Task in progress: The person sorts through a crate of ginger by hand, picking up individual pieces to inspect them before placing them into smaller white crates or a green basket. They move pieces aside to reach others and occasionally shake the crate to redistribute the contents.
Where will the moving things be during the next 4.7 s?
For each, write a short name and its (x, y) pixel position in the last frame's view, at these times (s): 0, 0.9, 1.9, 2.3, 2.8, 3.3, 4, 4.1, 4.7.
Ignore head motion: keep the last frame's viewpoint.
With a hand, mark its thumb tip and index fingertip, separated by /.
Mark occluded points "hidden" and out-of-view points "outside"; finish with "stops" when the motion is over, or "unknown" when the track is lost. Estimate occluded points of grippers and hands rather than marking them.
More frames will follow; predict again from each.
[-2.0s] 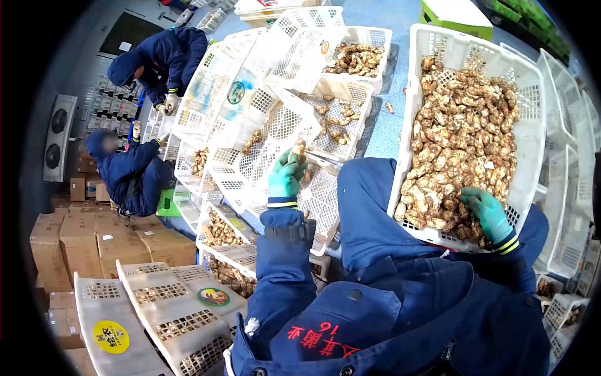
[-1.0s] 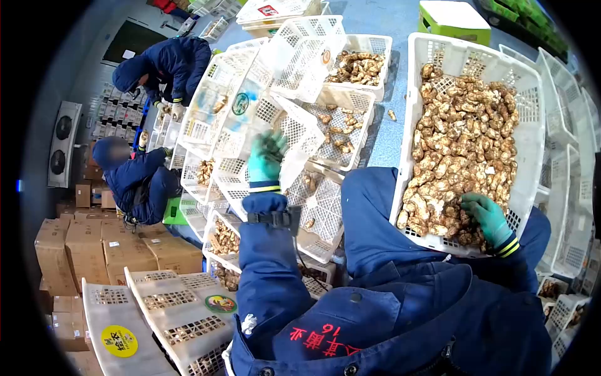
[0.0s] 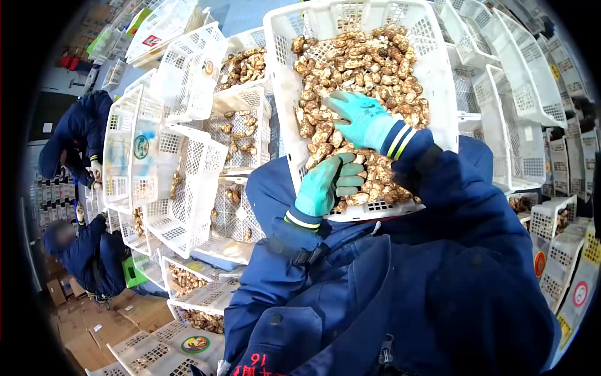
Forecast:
oblong brown ginger piece: hidden (323, 192) (269, 193) (291, 179) (325, 181) (331, 164) (328, 168) (329, 168) (336, 183)
stubby brown ginger piece: hidden hidden hidden hidden hidden (378, 145) (344, 168) stops
slender ginger piece: hidden hidden hidden hidden hidden hidden (354, 145) (365, 132) (346, 139)
left hand: (333, 157)/(352, 156) (317, 162)/(331, 151) (258, 173)/(263, 154) (295, 179)/(294, 150) (306, 158)/(328, 141) (315, 158)/(329, 144) (308, 151)/(341, 141) (302, 150)/(343, 140) (319, 156)/(335, 140)
right hand: (339, 121)/(329, 99) (319, 117)/(318, 103) (322, 177)/(311, 158) (346, 121)/(345, 116) (355, 146)/(349, 130) (386, 151)/(371, 140) (348, 160)/(349, 137) (361, 148)/(361, 125) (364, 156)/(354, 137)

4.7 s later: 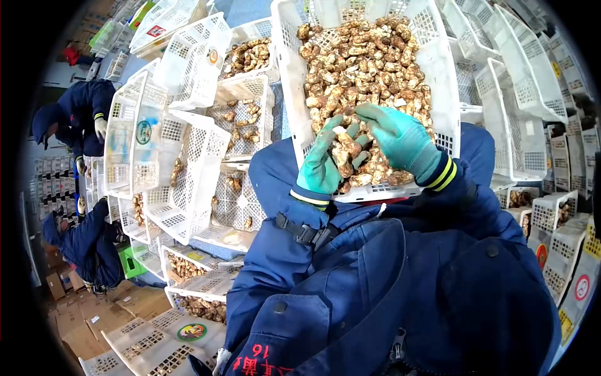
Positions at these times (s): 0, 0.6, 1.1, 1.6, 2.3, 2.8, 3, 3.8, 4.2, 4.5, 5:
oblong brown ginger piece: (341, 160) (338, 156) (331, 162) (339, 185) (345, 186) (358, 199) (375, 207) (369, 183) (375, 185) (372, 187) (354, 176)
stubby brown ginger piece: (348, 143) (342, 144) (337, 145) (361, 169) (365, 177) (374, 187) (396, 185) (381, 159) (385, 158) (383, 162) (362, 154)
slender ginger piece: (351, 115) (340, 127) (353, 132) hidden hidden hidden hidden (495, 174) stops
left hand: (324, 132)/(340, 118) (329, 133)/(340, 118) (322, 131)/(343, 113) (350, 162)/(365, 142) (360, 162)/(373, 155) (362, 170)/(381, 174) (394, 190)/(403, 179) (381, 156)/(389, 146) (386, 158)/(392, 145) (385, 160)/(387, 139) (361, 139)/(366, 122)
right hand: (369, 132)/(358, 113) (356, 152)/(349, 127) (367, 143)/(359, 125) (363, 145)/(354, 131) (364, 155)/(353, 142) (381, 150)/(373, 141) (429, 130)/(416, 127) (504, 170)/(498, 160) stops

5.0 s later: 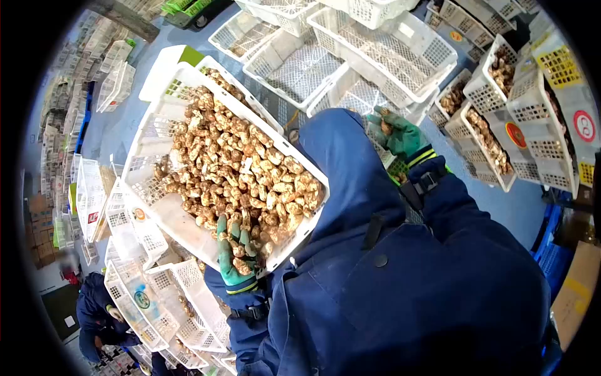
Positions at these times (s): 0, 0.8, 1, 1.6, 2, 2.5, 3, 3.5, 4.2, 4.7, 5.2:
oblong brown ginger piece: (241, 267) (251, 267) (249, 267) (245, 268) (242, 260) (245, 257) (239, 248) (237, 252) (236, 258) (244, 259) (244, 255)
stubby brown ginger piece: (236, 247) (250, 252) (249, 248) (243, 234) (333, 66) hidden hidden hidden hidden hidden hidden
slender ginger piece: (384, 123) (374, 115) (400, 74) hidden hidden hidden hidden hidden hidden hidden hidden
left hand: (221, 243)/(223, 219) (239, 248)/(243, 221) (236, 248)/(239, 219) (240, 248)/(225, 224) (214, 241)/(228, 224) (225, 244)/(231, 223) (237, 250)/(227, 230) (210, 241)/(226, 223) (223, 243)/(236, 229) (229, 243)/(238, 223) (229, 239)/(234, 221)
right hand: (387, 116)/(375, 106) (378, 108)/(359, 106) (401, 71)/(385, 72) (246, 247)/(237, 220) (344, 73)/(320, 74) (260, 185)/(257, 161) (265, 184)/(258, 172) (227, 169)/(212, 163) (242, 184)/(237, 176) (243, 203)/(239, 190) (225, 206)/(224, 194)

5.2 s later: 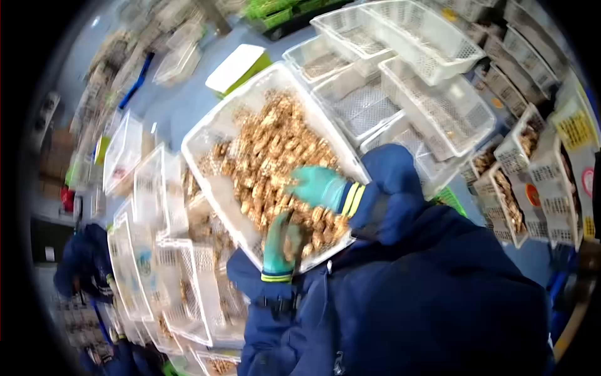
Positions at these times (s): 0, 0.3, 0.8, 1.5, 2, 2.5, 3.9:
oblong brown ginger piece: (288, 247) (283, 251) (281, 245) (278, 237) (277, 239) hidden hidden
ginger piece with dark tip: hidden (287, 221) (285, 218) (306, 194) (298, 212) hidden hidden
left hand: (280, 228)/(288, 214) (268, 230)/(285, 223) (290, 231)/(284, 223) (258, 231)/(268, 216) (275, 235)/(278, 218) (270, 235)/(279, 219) (257, 230)/(275, 211)
right hand: (290, 197)/(288, 188) (300, 218)/(275, 209) (291, 211)/(283, 204) (305, 187)/(294, 183) (298, 213)/(285, 207) (285, 239)/(271, 217) (285, 236)/(267, 209)

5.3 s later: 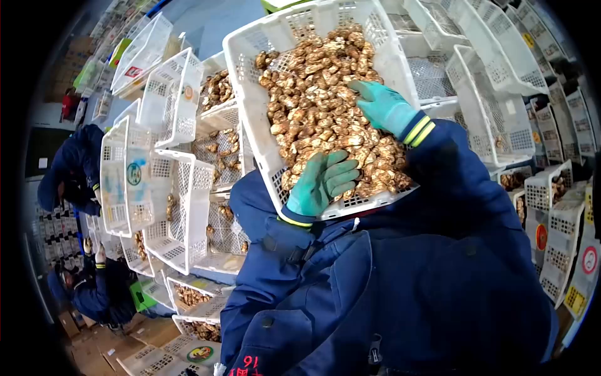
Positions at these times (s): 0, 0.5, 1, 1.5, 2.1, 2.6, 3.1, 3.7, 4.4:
short knobby ginger piece: hidden (343, 96) (315, 188) (299, 181) (308, 174) (317, 181) (344, 142) hidden hidden
small pale ginger piece: hidden hidden hidden (316, 135) (318, 148) (320, 159) (357, 135) hidden hidden
left hand: (315, 154)/(344, 156) (309, 155)/(337, 150) (306, 168)/(322, 154) (284, 157)/(298, 139) (290, 159)/(301, 141) (312, 173)/(313, 154) (302, 156)/(327, 140) (310, 153)/(344, 150) (305, 155)/(336, 151)
right hand: (357, 105)/(351, 92) (341, 106)/(339, 91) (297, 133)/(285, 124) (323, 140)/(315, 135) (320, 173)/(302, 151) (328, 172)/(313, 149) (355, 146)/(345, 119) (419, 73)/(410, 60) (355, 110)/(351, 102)

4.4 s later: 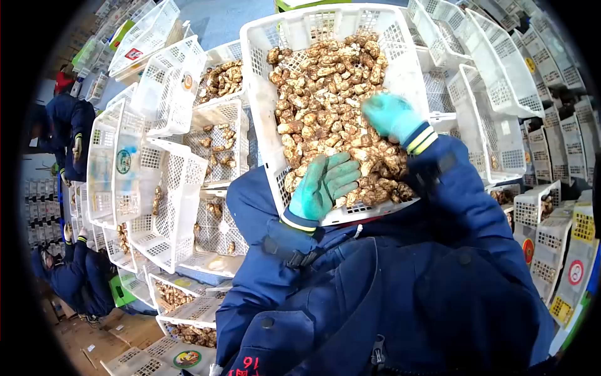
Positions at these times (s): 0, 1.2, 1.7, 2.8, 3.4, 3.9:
large round ginger piece: hidden hidden (315, 171) (310, 189) (317, 195) (313, 195)
plump ginger piece: hidden hidden hidden (319, 171) (327, 178) (326, 182)
left hand: (317, 158)/(346, 157) (317, 155)/(342, 153) (300, 151)/(327, 143) (304, 160)/(325, 154) (314, 161)/(336, 161) (304, 159)/(329, 164)
right hand: (366, 118)/(362, 110) (359, 63)/(368, 54) (327, 151)/(319, 124) (346, 136)/(345, 121) (358, 69)/(360, 59) (366, 69)/(358, 62)

